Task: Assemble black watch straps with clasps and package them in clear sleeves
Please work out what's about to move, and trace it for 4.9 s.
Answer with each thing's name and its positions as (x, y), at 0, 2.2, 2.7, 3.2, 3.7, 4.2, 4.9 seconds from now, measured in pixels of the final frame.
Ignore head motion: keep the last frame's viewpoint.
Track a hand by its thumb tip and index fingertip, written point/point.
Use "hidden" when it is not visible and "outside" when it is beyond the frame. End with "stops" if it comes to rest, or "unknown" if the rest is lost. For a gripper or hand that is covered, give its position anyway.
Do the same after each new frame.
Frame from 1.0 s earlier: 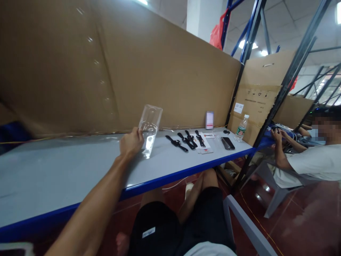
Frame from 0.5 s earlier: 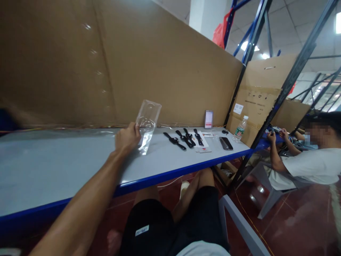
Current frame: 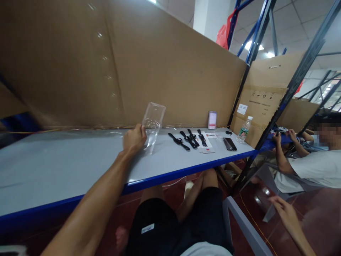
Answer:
clear plastic blister sleeve: (152, 127) (161, 136) (164, 138) (168, 140) (162, 141) (159, 140) (163, 158)
black strap-shaped tool: (178, 142) (174, 147) (166, 141) (171, 136) (162, 141) (158, 138) (155, 150)
white printed backing card: (205, 144) (205, 144) (205, 144) (205, 144) (206, 143) (207, 142) (211, 136)
left hand: (145, 127)/(144, 130) (158, 134)/(163, 135) (162, 134)/(168, 140) (164, 135)/(168, 140) (164, 142)/(163, 143) (160, 140)/(160, 139) (147, 145)/(160, 144)
right hand: (270, 195)/(268, 201) (190, 143)/(187, 144) (180, 128)/(178, 129) (179, 123)/(179, 125) (172, 124)/(174, 122) (206, 147)/(210, 147) (214, 141)/(213, 140)

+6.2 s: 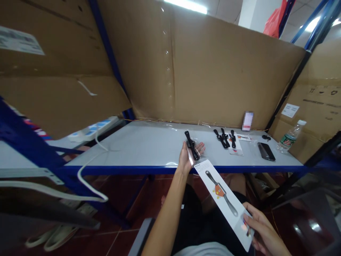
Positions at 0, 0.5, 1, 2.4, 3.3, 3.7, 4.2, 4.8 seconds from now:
white printed backing card: (223, 199) (216, 201) (215, 201) (211, 215) (240, 252) (240, 249) (221, 230) (217, 200)
right hand: (241, 213)/(238, 219) (232, 217)/(231, 225) (228, 218)/(228, 226) (205, 179)/(202, 184) (241, 214)/(234, 237) (239, 207)/(237, 234) (217, 202)/(215, 208) (220, 199)/(215, 199)

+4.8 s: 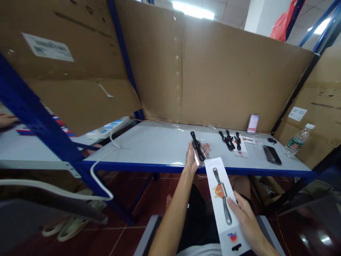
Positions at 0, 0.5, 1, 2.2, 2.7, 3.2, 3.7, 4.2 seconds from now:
clear plastic blister sleeve: (201, 150) (200, 147) (200, 144) (199, 139) (194, 134) hidden hidden hidden
black strap-shaped tool: (197, 145) (198, 145) (199, 144) (195, 138) (191, 134) hidden hidden hidden
white printed backing card: (224, 201) (225, 203) (231, 196) (207, 171) (202, 157) (200, 148) (207, 151) hidden
left hand: (190, 142)/(203, 141) (191, 142)/(202, 140) (192, 142)/(205, 141) (191, 142)/(206, 143) (188, 142)/(202, 141) (195, 143)/(204, 142) (205, 145)/(208, 145) (190, 145)/(188, 139)
right hand: (227, 199)/(220, 200) (227, 202)/(222, 206) (235, 195)/(231, 199) (211, 177)/(209, 183) (212, 174)/(209, 185) (206, 160)/(203, 172) (216, 168)/(214, 174) unknown

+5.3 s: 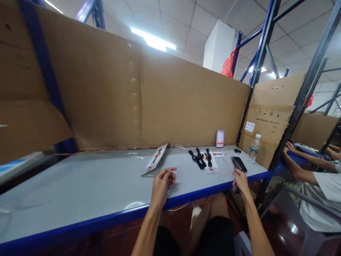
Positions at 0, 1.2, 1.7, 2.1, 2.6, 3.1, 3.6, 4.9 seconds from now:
clear plastic blister sleeve: hidden (168, 181) (165, 179) (170, 184) (171, 181) (165, 174) (165, 178) (173, 181)
black strap-shaped tool: (196, 159) (196, 159) (196, 159) (193, 159) (189, 161) (161, 170) (184, 183) (180, 165)
left hand: (174, 169)/(176, 169) (154, 167)/(167, 162) (154, 167)/(168, 164) (158, 167)/(171, 163) (159, 166)/(169, 162) (157, 168)/(168, 164) (153, 168)/(165, 164) (165, 166)/(176, 164)
right hand: (232, 171)/(234, 168) (200, 193)/(198, 194) (201, 166)/(201, 164) unknown

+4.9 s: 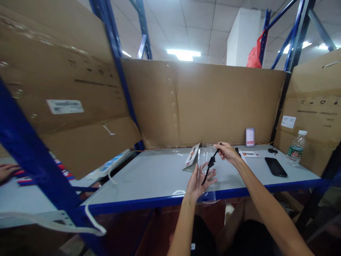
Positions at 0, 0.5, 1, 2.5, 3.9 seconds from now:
clear plastic blister sleeve: (206, 176) (200, 180) (200, 176) (203, 177) (204, 177)
black strap-shaped tool: (211, 163) (201, 164) (200, 167) (201, 171) (201, 170)
white printed backing card: (241, 157) (241, 157) (241, 157) (241, 164) (258, 160)
right hand: (213, 144)/(218, 148) (197, 166)/(202, 167) (201, 183)/(202, 181) (239, 170)/(246, 165) (270, 158)/(266, 161)

